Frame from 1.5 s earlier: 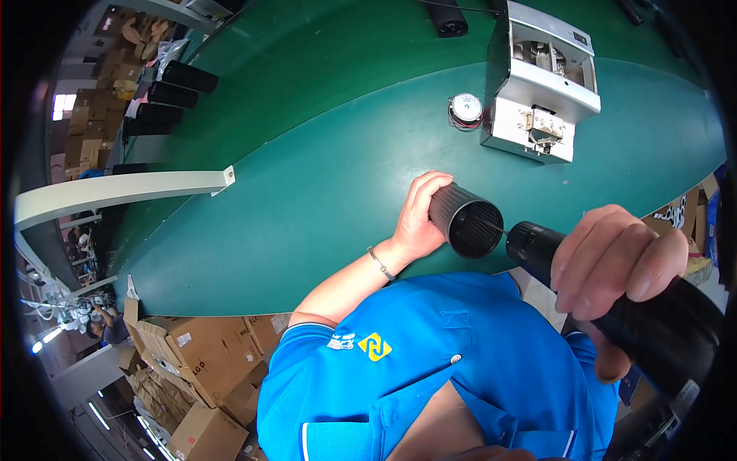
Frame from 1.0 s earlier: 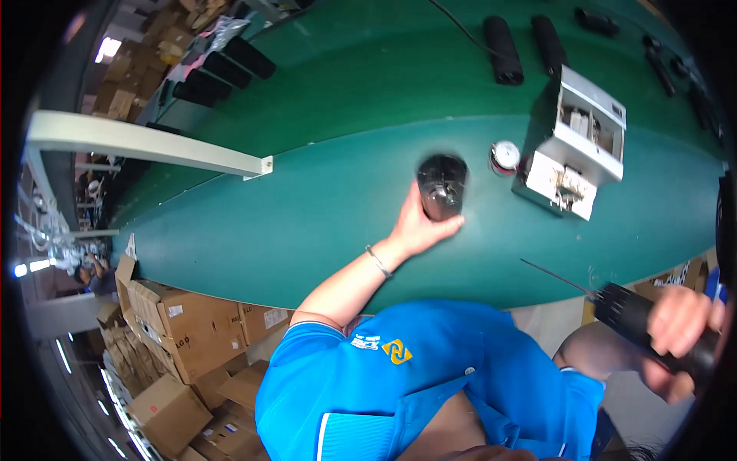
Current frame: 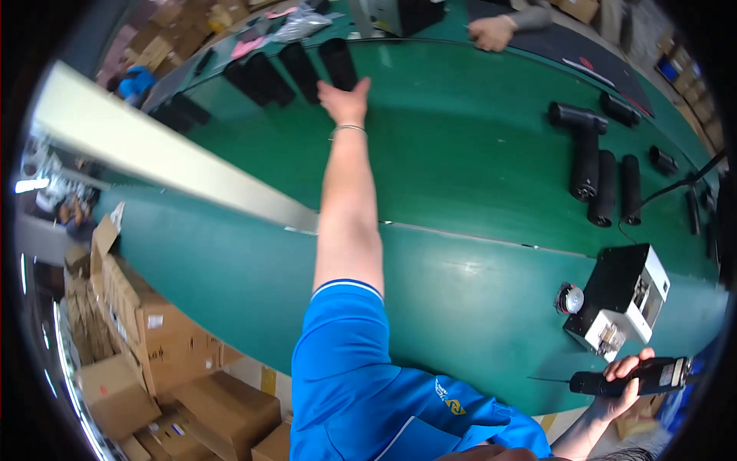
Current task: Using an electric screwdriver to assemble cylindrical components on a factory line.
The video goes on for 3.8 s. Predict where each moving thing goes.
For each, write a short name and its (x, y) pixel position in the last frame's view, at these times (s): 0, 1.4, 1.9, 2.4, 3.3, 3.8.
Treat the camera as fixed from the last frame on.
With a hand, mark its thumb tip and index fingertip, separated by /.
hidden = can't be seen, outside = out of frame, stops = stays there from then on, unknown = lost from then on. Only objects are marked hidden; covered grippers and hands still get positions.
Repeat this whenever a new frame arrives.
black electric screwdriver: (631, 378) hidden (615, 459) (615, 456) (663, 396) outside
black perforated cylindrical housing: (339, 65) (541, 384) (540, 390) (539, 388) (547, 371) (547, 393)
left hand: (364, 81)/(325, 84) (511, 366)/(527, 344) (512, 368)/(528, 348) (513, 367)/(528, 346) (517, 361)/(534, 327) (518, 372)/(537, 352)

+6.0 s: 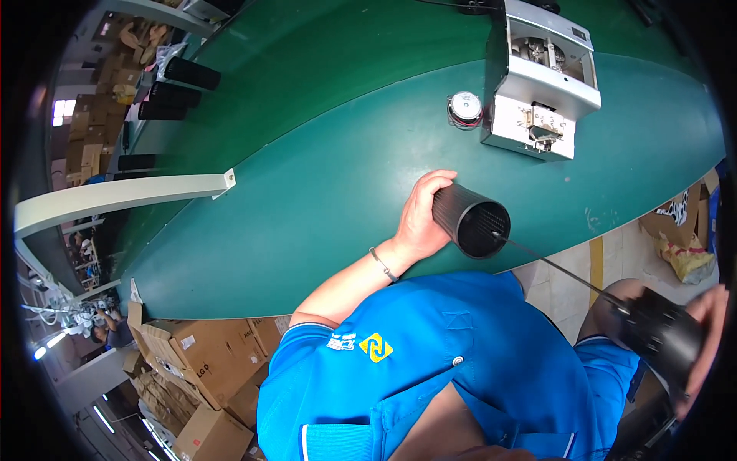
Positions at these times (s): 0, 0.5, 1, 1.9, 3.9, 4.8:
black electric screwdriver: hidden (627, 307) (627, 296) (677, 329) (689, 324) (613, 287)
black perforated cylindrical housing: (471, 220) (472, 223) (472, 226) (445, 204) (445, 214) (461, 216)
left hand: (462, 214)/(453, 176) (462, 216)/(457, 182) (461, 216)/(457, 184) (460, 225)/(435, 170) (434, 248)/(411, 159) (450, 209)/(446, 174)

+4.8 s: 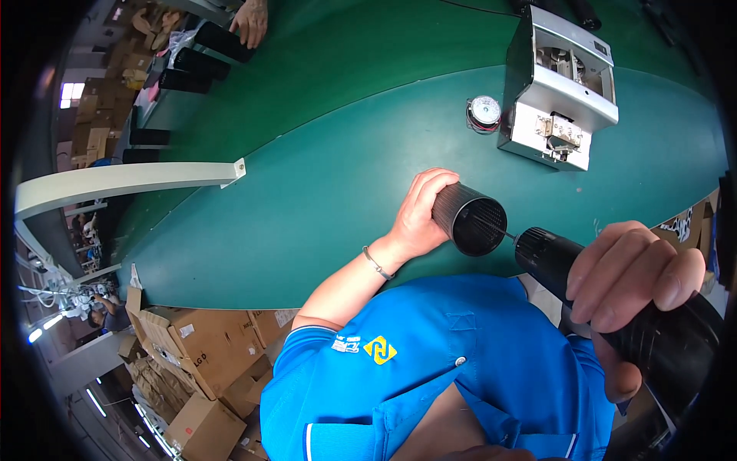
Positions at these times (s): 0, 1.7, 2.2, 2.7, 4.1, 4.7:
black electric screwdriver: (622, 302) hidden (643, 313) (627, 301) (608, 176) (611, 176)
black perforated cylindrical housing: (470, 219) (482, 214) (480, 222) (479, 221) outside outside
black perforated cylindrical housing: (201, 63) (201, 63) (201, 63) (201, 63) (201, 63) (188, 49)
left hand: (459, 212)/(457, 177) (468, 215)/(460, 174) (468, 217)/(463, 179) (470, 217)/(462, 180) (293, 45)/(273, 53) (246, 43)/(229, 57)

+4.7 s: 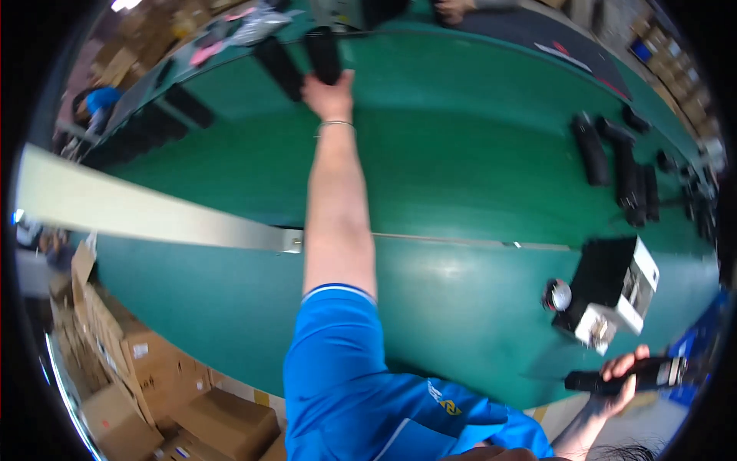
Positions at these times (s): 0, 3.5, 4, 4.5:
black electric screwdriver: (628, 376) (659, 391) (625, 456) (621, 449)
black perforated cylindrical housing: (324, 55) (536, 372) (530, 384) (528, 383)
left hand: (345, 76)/(316, 79) (511, 364)/(524, 330) (509, 371)/(527, 349) (508, 370)/(527, 349)

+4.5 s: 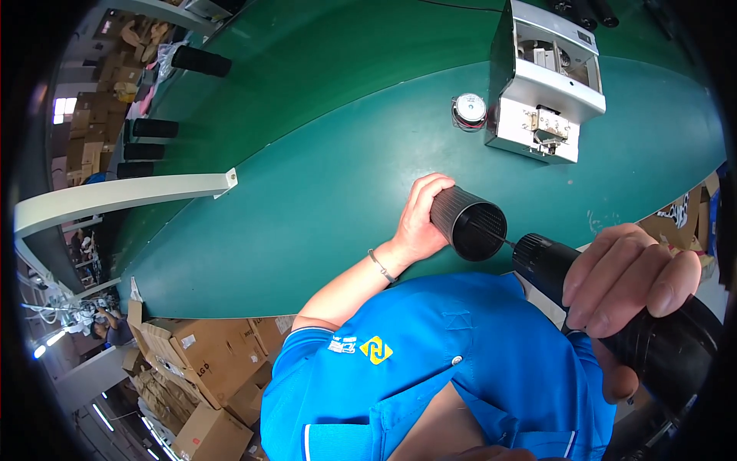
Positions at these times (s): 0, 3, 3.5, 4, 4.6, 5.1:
black electric screwdriver: (622, 309) hidden (680, 183) (654, 333) (621, 313) (655, 350)
black perforated cylindrical housing: (468, 222) (470, 174) (471, 190) (488, 224) (474, 223) (463, 222)
left hand: (460, 220)/(453, 182) (455, 200)/(441, 156) (465, 214)/(450, 167) (467, 216)/(462, 183) unknown

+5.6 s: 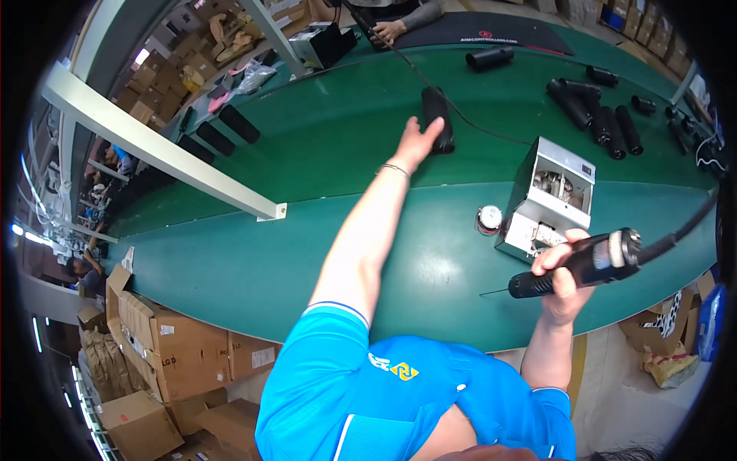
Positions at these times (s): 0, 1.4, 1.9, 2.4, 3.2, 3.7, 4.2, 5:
black electric screwdriver: (578, 265) (594, 193) stops
black perforated cylindrical housing: (438, 120) (554, 100) stops
left hand: (440, 129)/(419, 125) (450, 199)/(442, 185) (452, 200)/(444, 190) (453, 199)/(446, 191) (450, 200)/(442, 186) (456, 199)/(441, 177) (447, 235)/(437, 211) (427, 223)/(414, 209)

